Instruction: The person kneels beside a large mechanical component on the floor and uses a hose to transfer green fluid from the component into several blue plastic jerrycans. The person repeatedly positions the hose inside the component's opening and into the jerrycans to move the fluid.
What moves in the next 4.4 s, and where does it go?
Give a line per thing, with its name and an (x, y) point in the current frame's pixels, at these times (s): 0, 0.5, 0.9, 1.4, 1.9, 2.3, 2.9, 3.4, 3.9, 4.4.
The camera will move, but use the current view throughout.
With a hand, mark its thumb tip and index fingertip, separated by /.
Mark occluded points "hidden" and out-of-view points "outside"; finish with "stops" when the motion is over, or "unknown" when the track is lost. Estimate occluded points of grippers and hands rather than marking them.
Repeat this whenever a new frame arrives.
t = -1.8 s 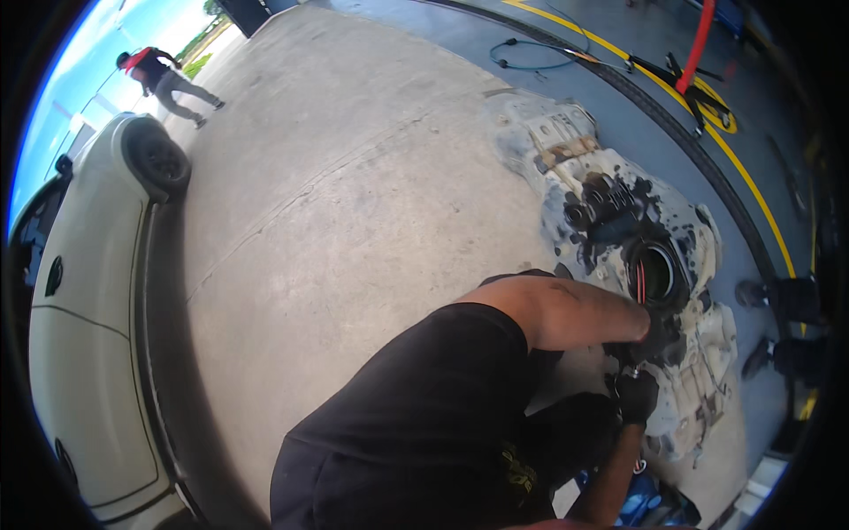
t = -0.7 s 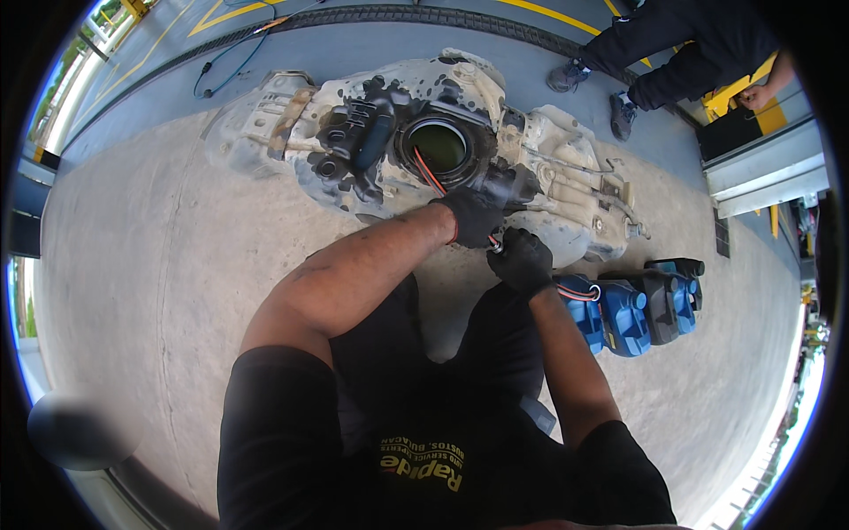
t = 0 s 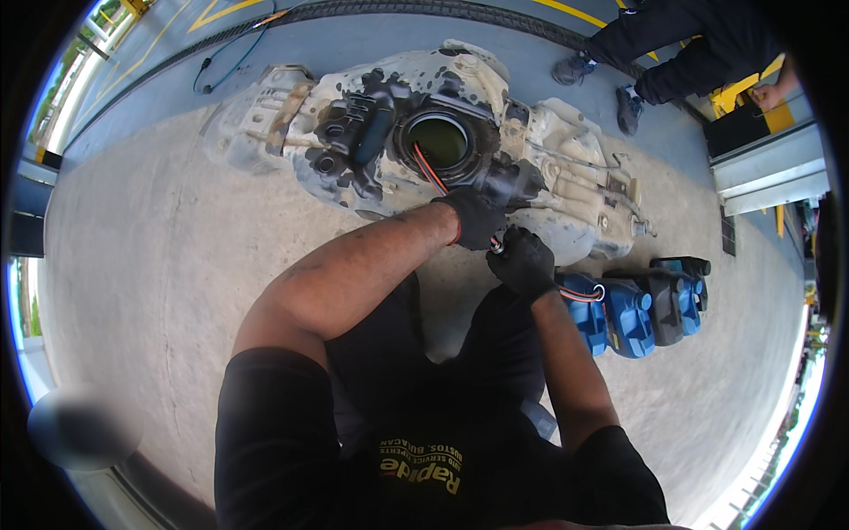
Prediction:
left hand: (486, 243)/(486, 231) (486, 242)/(485, 228) (475, 241)/(478, 222) (494, 241)/(490, 227) (498, 243)/(497, 232) (495, 239)/(495, 229) (492, 245)/(489, 237) (494, 242)/(494, 223) (504, 239)/(518, 212) (492, 242)/(493, 230)

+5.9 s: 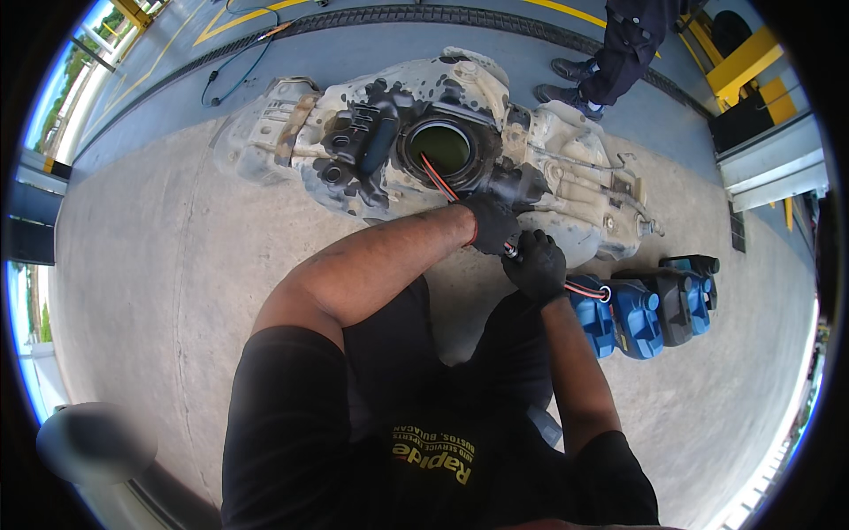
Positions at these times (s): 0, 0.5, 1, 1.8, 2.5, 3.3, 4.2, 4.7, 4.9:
right hand: (511, 256)/(524, 247) (509, 255)/(518, 252) (510, 256)/(523, 245) (511, 257)/(517, 254) (501, 257)/(497, 241) (501, 251)/(507, 239) (505, 254)/(511, 242) (506, 258)/(511, 255) (507, 255)/(516, 245)

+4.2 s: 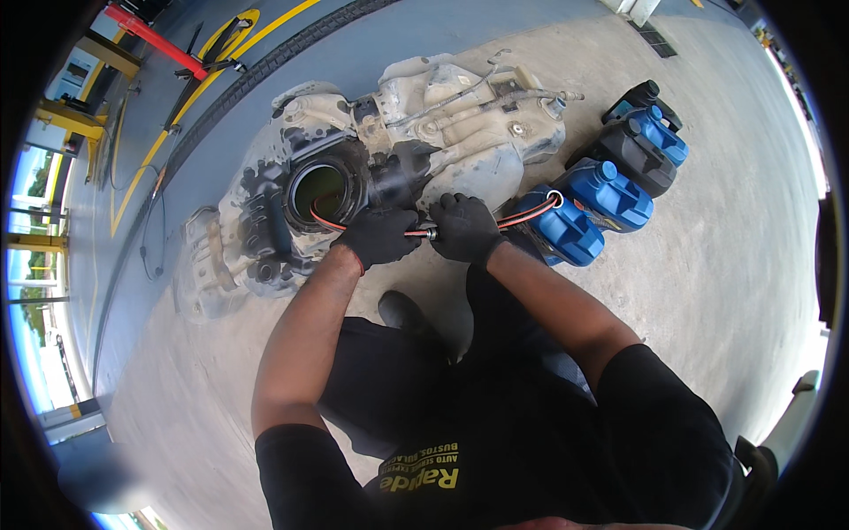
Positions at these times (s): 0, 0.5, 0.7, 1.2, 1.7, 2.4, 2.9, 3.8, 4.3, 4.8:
left hand: (417, 242)/(412, 232) (422, 243)/(411, 239) (426, 241)/(414, 236) (423, 238)/(419, 236) (423, 237)/(417, 234) (426, 235)/(422, 229) (423, 236)/(420, 226) (424, 230)/(418, 211) (421, 229)/(420, 205) (423, 229)/(417, 216)

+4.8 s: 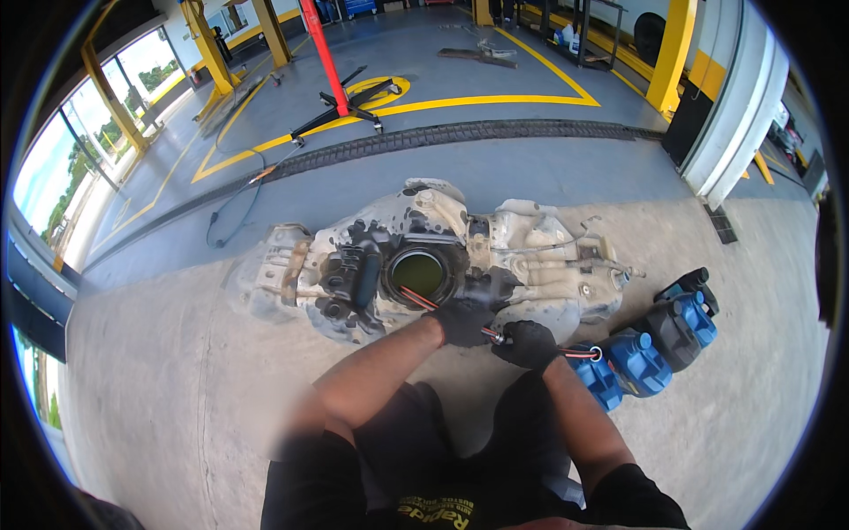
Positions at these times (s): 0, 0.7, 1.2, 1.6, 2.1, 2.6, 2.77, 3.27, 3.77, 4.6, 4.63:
red and black siphon hose with hand pump: (495, 335) (496, 342) (495, 344) (494, 341) (492, 337) (495, 344) (498, 340) (498, 343) (499, 342) (522, 350) (523, 350)
left hand: (489, 339)/(487, 328) (486, 345)/(487, 335) (488, 345)/(485, 337) (490, 345)/(488, 334) (489, 343)/(490, 329) (488, 346)/(486, 337) (491, 344)/(489, 336) (491, 346)/(487, 338) (496, 349)/(492, 341) (535, 359)/(538, 346) (535, 360)/(537, 347)
right hand: (497, 348)/(508, 336) (498, 351)/(504, 344) (493, 348)/(503, 340) (494, 344)/(504, 343) (490, 356)/(502, 354) (495, 349)/(501, 344) (496, 345)/(503, 342) (500, 348)/(510, 335) (501, 346)/(506, 338) (599, 365)/(611, 349) (600, 368)/(611, 354)

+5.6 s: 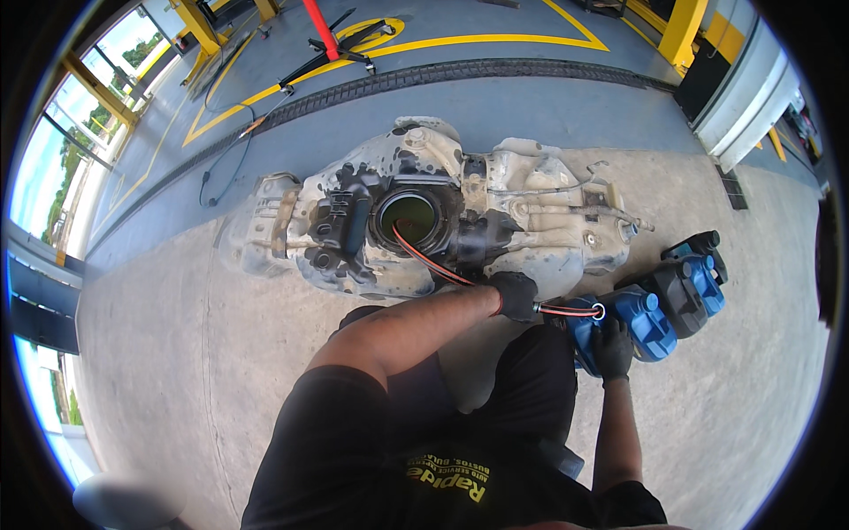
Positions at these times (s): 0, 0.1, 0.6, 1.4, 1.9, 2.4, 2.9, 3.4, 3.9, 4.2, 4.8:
left hand: (528, 316)/(519, 308) (529, 323)/(515, 316) (527, 322)/(518, 315) (530, 322)/(523, 309) (528, 325)/(521, 317) (526, 320)/(530, 293) (524, 309)/(528, 297) (529, 310)/(531, 293) (522, 301)/(525, 286) stops

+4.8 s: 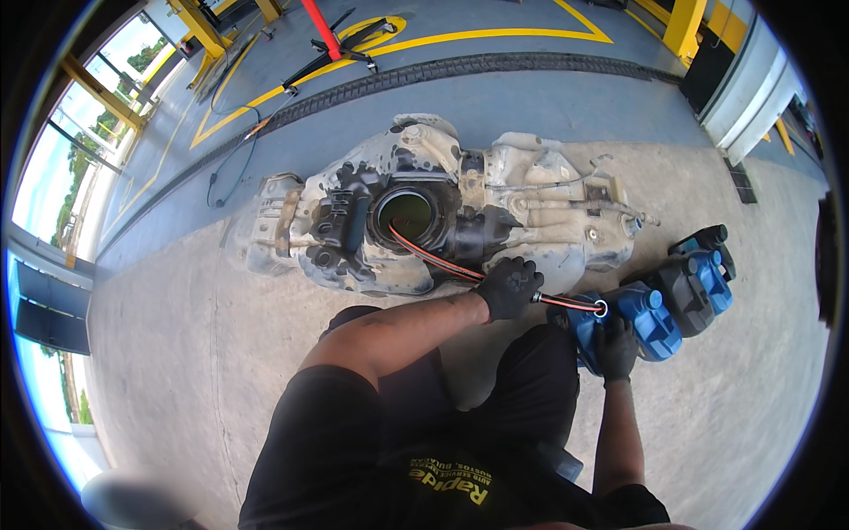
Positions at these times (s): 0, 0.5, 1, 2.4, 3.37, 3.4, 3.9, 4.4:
red and black siphon hose with hand pump: (509, 289) (504, 294) (507, 291) (509, 292) (516, 293) (518, 294) (523, 298) (564, 304)
left hand: (524, 300)/(529, 285) (519, 305)/(520, 298) (521, 299)/(525, 284) (525, 300)/(527, 290) (529, 303)/(531, 289) (529, 304)/(531, 290) (533, 309)/(533, 306) (559, 306)/(558, 301)
right hand: (600, 327)/(613, 318) (599, 327)/(613, 317) (601, 326)/(614, 317) (602, 326)/(614, 317) (603, 328)/(615, 316) (603, 329)/(615, 316) (606, 328)/(616, 318) (617, 335)/(628, 322)

